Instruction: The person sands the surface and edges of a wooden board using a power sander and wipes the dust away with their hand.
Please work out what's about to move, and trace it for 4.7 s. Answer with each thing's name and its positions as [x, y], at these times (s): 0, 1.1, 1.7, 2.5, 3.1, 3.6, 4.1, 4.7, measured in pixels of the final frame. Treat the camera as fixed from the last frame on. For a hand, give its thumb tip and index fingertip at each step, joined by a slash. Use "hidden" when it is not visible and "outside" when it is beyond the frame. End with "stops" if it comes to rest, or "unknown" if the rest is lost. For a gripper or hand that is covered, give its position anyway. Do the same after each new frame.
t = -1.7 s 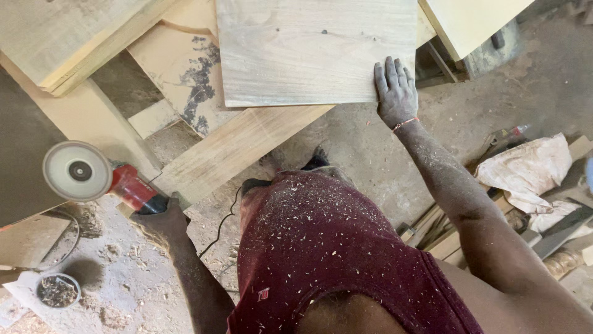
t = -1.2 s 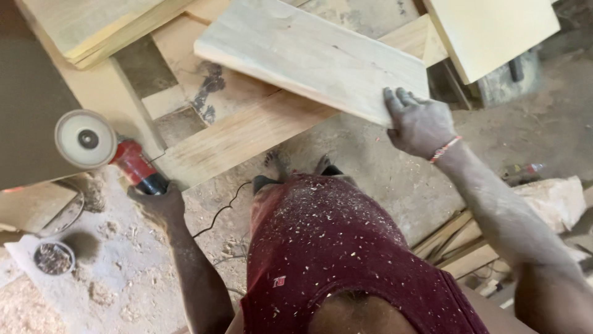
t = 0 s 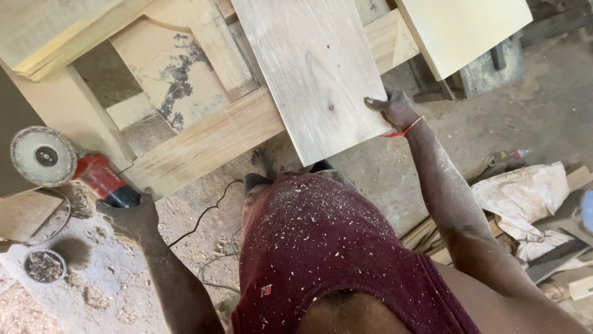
red and black power sander: [88, 169] [69, 161] stops
pale smooth wooden board: [313, 67] [290, 48] [289, 54] [385, 3] outside outside outside outside
left hand: [149, 191]/[96, 201] [266, 116]/[236, 95] [255, 85]/[241, 66] [364, 25]/[342, 10] [409, 7]/[359, 18] [414, 23]/[390, 26] [403, 27]/[384, 28] [387, 50]/[361, 49]
right hand: [366, 101]/[367, 94] [343, 80]/[349, 91] [327, 122]/[328, 132] [461, 45]/[460, 57] outside outside/[492, 7] outside/[497, 0] outside

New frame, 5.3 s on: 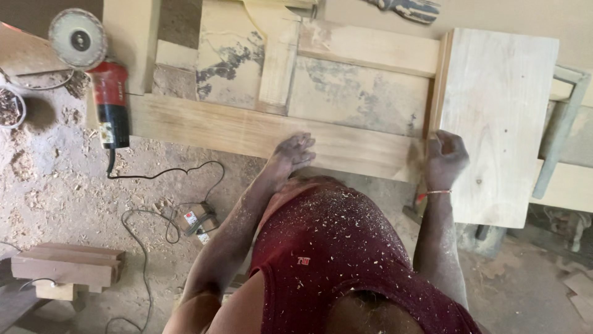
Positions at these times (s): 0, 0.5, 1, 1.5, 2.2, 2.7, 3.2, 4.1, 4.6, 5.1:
wooden board with dark spots: outside outside outside [278, 1] [264, 89] [278, 126] [270, 143] [262, 153] [269, 161] [272, 142]
left hand: [301, 135]/[306, 133] [193, 116]/[206, 112] [176, 129]/[186, 120] [184, 120]/[198, 112] [174, 115]/[188, 103] [184, 138]/[184, 121] [188, 192]/[193, 183] [191, 200]/[199, 204] [174, 159]/[164, 148] [178, 110]/[178, 113]
right hand: [434, 137]/[437, 132] outside outside [288, 39]/[302, 46] [296, 148]/[298, 140] [336, 177]/[343, 179] [330, 173]/[333, 177] [336, 162]/[347, 184] [348, 166]/[352, 173] [339, 138]/[337, 143]

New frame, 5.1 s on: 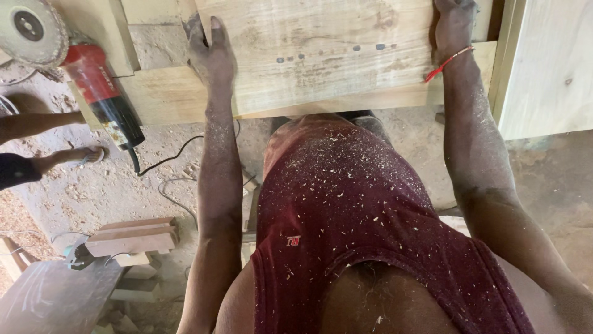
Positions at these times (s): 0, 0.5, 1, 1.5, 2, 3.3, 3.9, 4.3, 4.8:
wooden board with dark spots: [326, 42] [344, 72] [363, 116] [394, 93] [401, 90] outside outside outside outside
left hand: [216, 20]/[215, 26] [145, 75]/[164, 56] [186, 111]/[206, 77] [226, 117]/[210, 76] [169, 105]/[166, 60] outside outside outside [222, 20]/outside
right hand: outside/[435, 7] [549, 30]/[510, 32] [521, 25]/[496, 15] [485, 36]/[478, 30] [487, 46]/[483, 45] outside outside [349, 9]/outside outside

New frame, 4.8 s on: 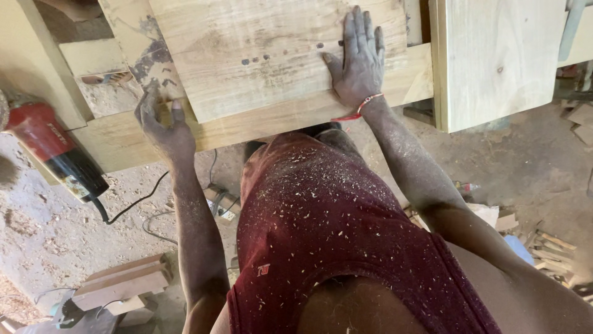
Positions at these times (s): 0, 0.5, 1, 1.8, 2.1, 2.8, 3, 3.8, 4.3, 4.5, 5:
red and black power sander: [35, 125] [35, 125] [35, 125] [18, 139] [11, 149] [71, 168] [123, 148] [260, 86] [271, 71] [279, 62] [277, 49]
left hand: [177, 104]/[157, 89] [170, 125]/[152, 115] [157, 157]/[141, 150] [54, 175]/outside [58, 169]/[1, 175] [99, 202]/[62, 188] [135, 190]/[118, 165] [244, 167]/[243, 137] [245, 145]/[243, 126] [230, 136]/[231, 120] [232, 124]/[233, 112]
right hand: [323, 57]/[350, 14] [313, 56]/[328, 14] [294, 59]/[300, 24] [292, 113]/[304, 85] [281, 115]/[294, 90] [255, 121]/[251, 115] [208, 147]/[198, 132] [227, 103]/[234, 74] [232, 85]/[235, 75] [240, 71]/[242, 65] [239, 57]/[244, 48]

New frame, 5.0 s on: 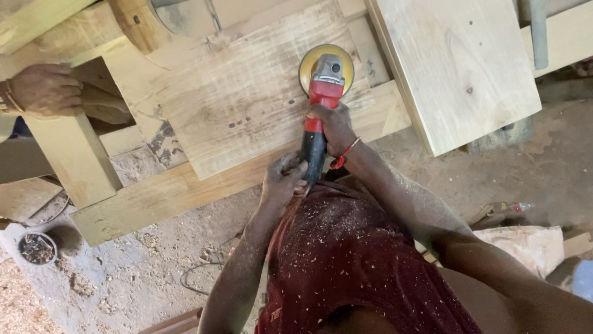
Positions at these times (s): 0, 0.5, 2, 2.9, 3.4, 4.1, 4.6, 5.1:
red and black power sander: [324, 96] [330, 76] [324, 39] [330, 41] [330, 51] [350, 76] [367, 115] [380, 121]
left hand: [304, 167]/[301, 157] [323, 116]/[330, 121] [316, 79]/[326, 93] [321, 83]/[330, 97] [321, 92]/[328, 102] [334, 114]/[339, 124] [342, 147]/[341, 151] [352, 151]/[347, 157]
right hand: [310, 113]/[311, 105] [323, 72]/[317, 78] [315, 32]/[309, 47] [320, 38]/[312, 51] [320, 47]/[314, 58] [339, 75]/[332, 78] [353, 113]/[348, 111] [368, 119]/[362, 116]

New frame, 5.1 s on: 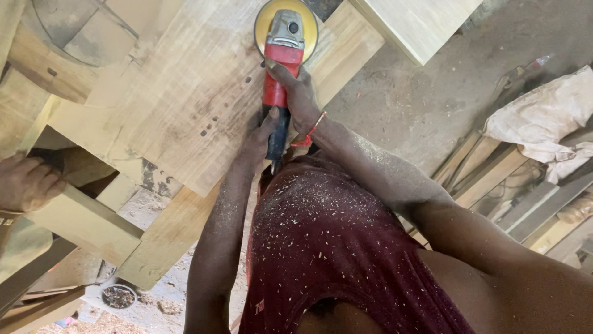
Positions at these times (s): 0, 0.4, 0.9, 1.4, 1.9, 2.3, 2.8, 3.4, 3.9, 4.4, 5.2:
red and black power sander: [282, 63] [312, 58] [259, 16] [244, 3] [259, 5] outside outside outside outside outside outside
left hand: [276, 110]/[286, 113] [296, 102]/[303, 103] [253, 61]/[267, 73] [239, 52]/[257, 64] [254, 53]/[269, 65] [199, 12]/[223, 34] [261, 41]/[274, 55] outside/[251, 13] outside/[257, 19] outside/[281, 26] outside/[263, 13]
right hand: [275, 65]/[272, 62] [305, 58]/[301, 56] [247, 13]/[247, 21] [232, 0]/[232, 10] [249, 0]/[247, 12] outside outside/[252, 0] outside outside outside outside

